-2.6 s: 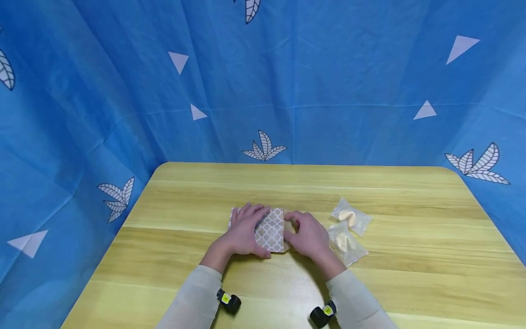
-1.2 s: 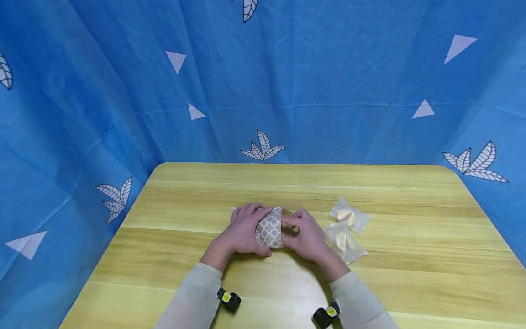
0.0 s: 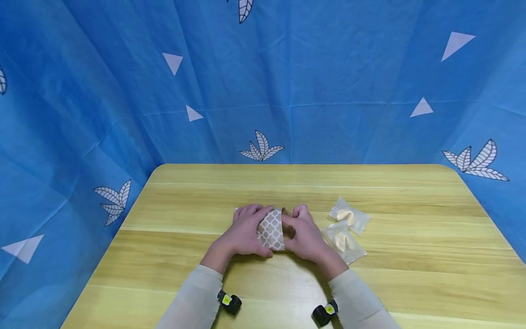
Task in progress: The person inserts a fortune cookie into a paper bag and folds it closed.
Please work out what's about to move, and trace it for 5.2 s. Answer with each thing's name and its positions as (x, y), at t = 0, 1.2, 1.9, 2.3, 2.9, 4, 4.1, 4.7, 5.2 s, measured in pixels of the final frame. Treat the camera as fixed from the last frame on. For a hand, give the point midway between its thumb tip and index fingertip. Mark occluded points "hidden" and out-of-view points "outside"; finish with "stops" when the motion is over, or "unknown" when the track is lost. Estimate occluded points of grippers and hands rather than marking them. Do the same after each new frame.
right hand: (279, 230) (281, 228) (285, 226) (290, 225) (336, 233) (345, 239) (346, 239) (348, 241) (349, 242)

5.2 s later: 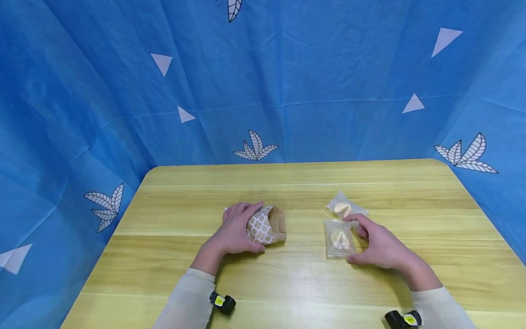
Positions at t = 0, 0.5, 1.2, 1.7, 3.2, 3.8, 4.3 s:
fortune cookie in clear wrapper: (340, 239) (333, 238) (310, 233) (297, 228) (285, 225) stops
right hand: (345, 239) (340, 239) (316, 232) (303, 228) (289, 225) (299, 221) (294, 222)

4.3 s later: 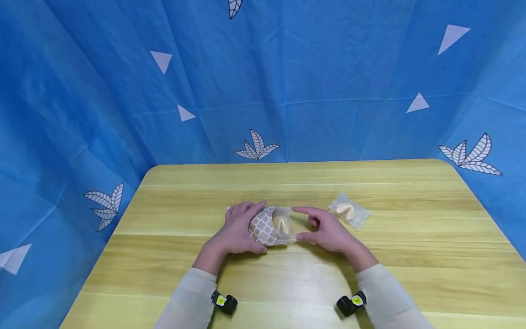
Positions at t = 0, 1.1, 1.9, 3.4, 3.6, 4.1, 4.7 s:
right hand: (295, 222) (285, 224) (281, 223) (288, 221) (301, 217) (339, 209) (359, 213)

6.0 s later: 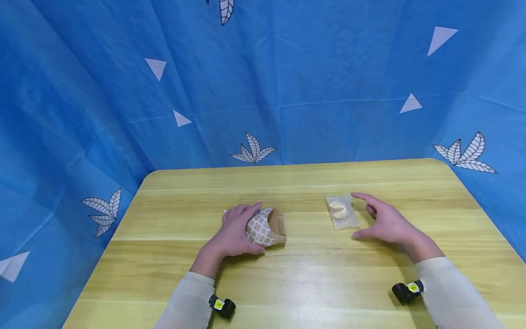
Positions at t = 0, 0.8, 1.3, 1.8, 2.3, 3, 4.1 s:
fortune cookie in clear wrapper: (342, 212) (342, 212) (339, 213) (340, 213) (341, 212) (339, 213) (309, 224)
right hand: (352, 213) (348, 209) (347, 212) (347, 212) (345, 211) (343, 215) (315, 224)

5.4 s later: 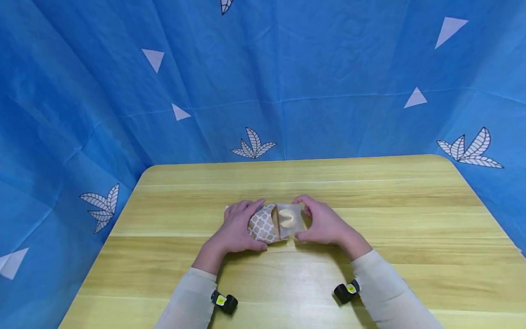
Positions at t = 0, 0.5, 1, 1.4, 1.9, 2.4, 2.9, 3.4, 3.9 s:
fortune cookie in clear wrapper: (290, 219) (289, 220) (290, 220) (287, 221) (286, 221) (283, 220) (281, 220) (279, 222) (276, 221)

